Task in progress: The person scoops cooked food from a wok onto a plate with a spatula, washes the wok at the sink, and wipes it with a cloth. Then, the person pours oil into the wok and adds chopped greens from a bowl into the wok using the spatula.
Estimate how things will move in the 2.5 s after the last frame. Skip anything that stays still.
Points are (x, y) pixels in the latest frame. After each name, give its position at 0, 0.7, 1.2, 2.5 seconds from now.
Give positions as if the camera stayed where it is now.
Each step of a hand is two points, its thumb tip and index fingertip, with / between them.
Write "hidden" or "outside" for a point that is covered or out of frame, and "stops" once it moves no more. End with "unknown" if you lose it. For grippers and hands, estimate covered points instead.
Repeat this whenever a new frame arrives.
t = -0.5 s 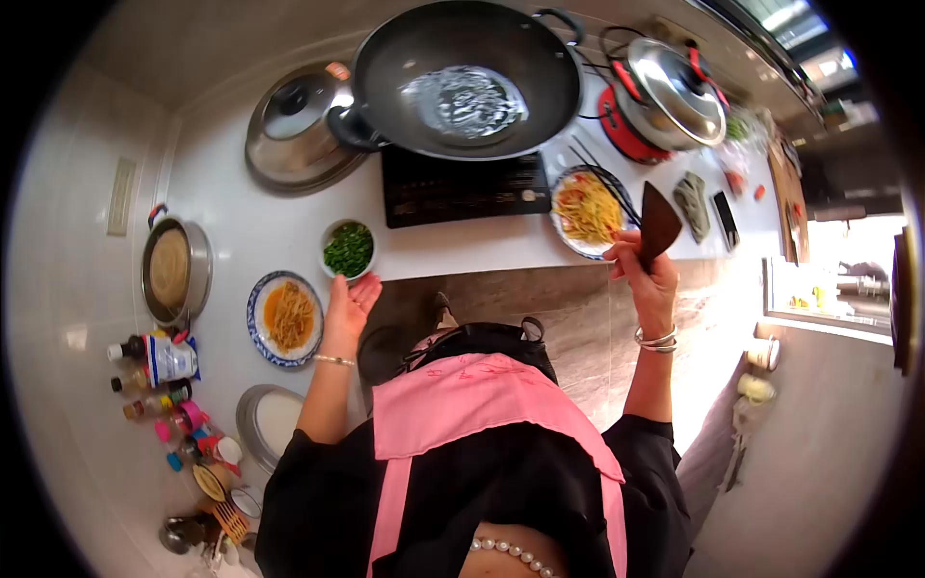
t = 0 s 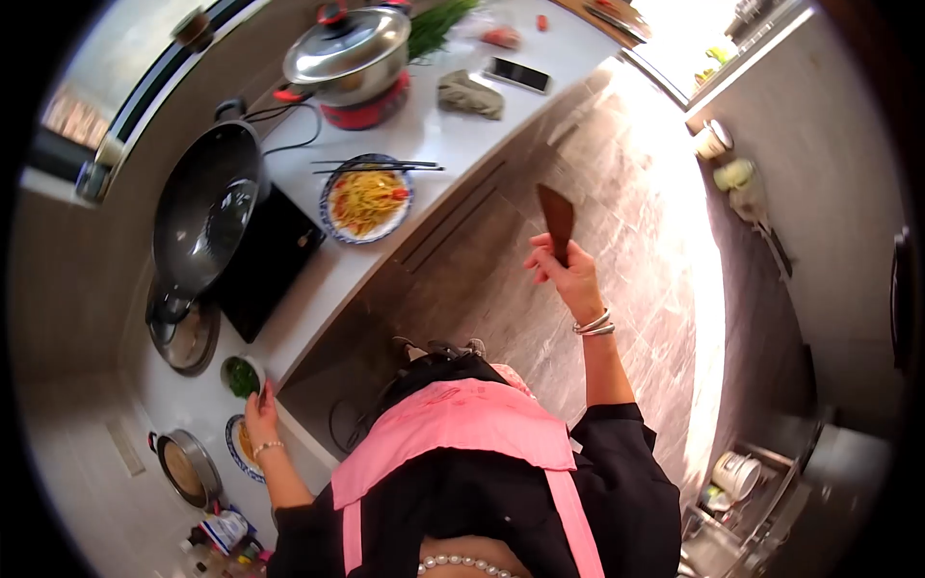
small white bowl: (243, 377) (239, 394) (146, 328) (152, 190)
wooden spatula: (558, 228) (461, 238) (238, 199) (183, 169)
chopped greens: (241, 377) (236, 399) (140, 332) (191, 205)
left hand: (251, 394)/(252, 385) (225, 428)/(236, 410) (126, 352)/(134, 338) (157, 205)/(152, 187)
right hand: (542, 253)/(536, 244) (484, 270)/(473, 241) (281, 215)/(265, 191) (200, 151)/(192, 152)

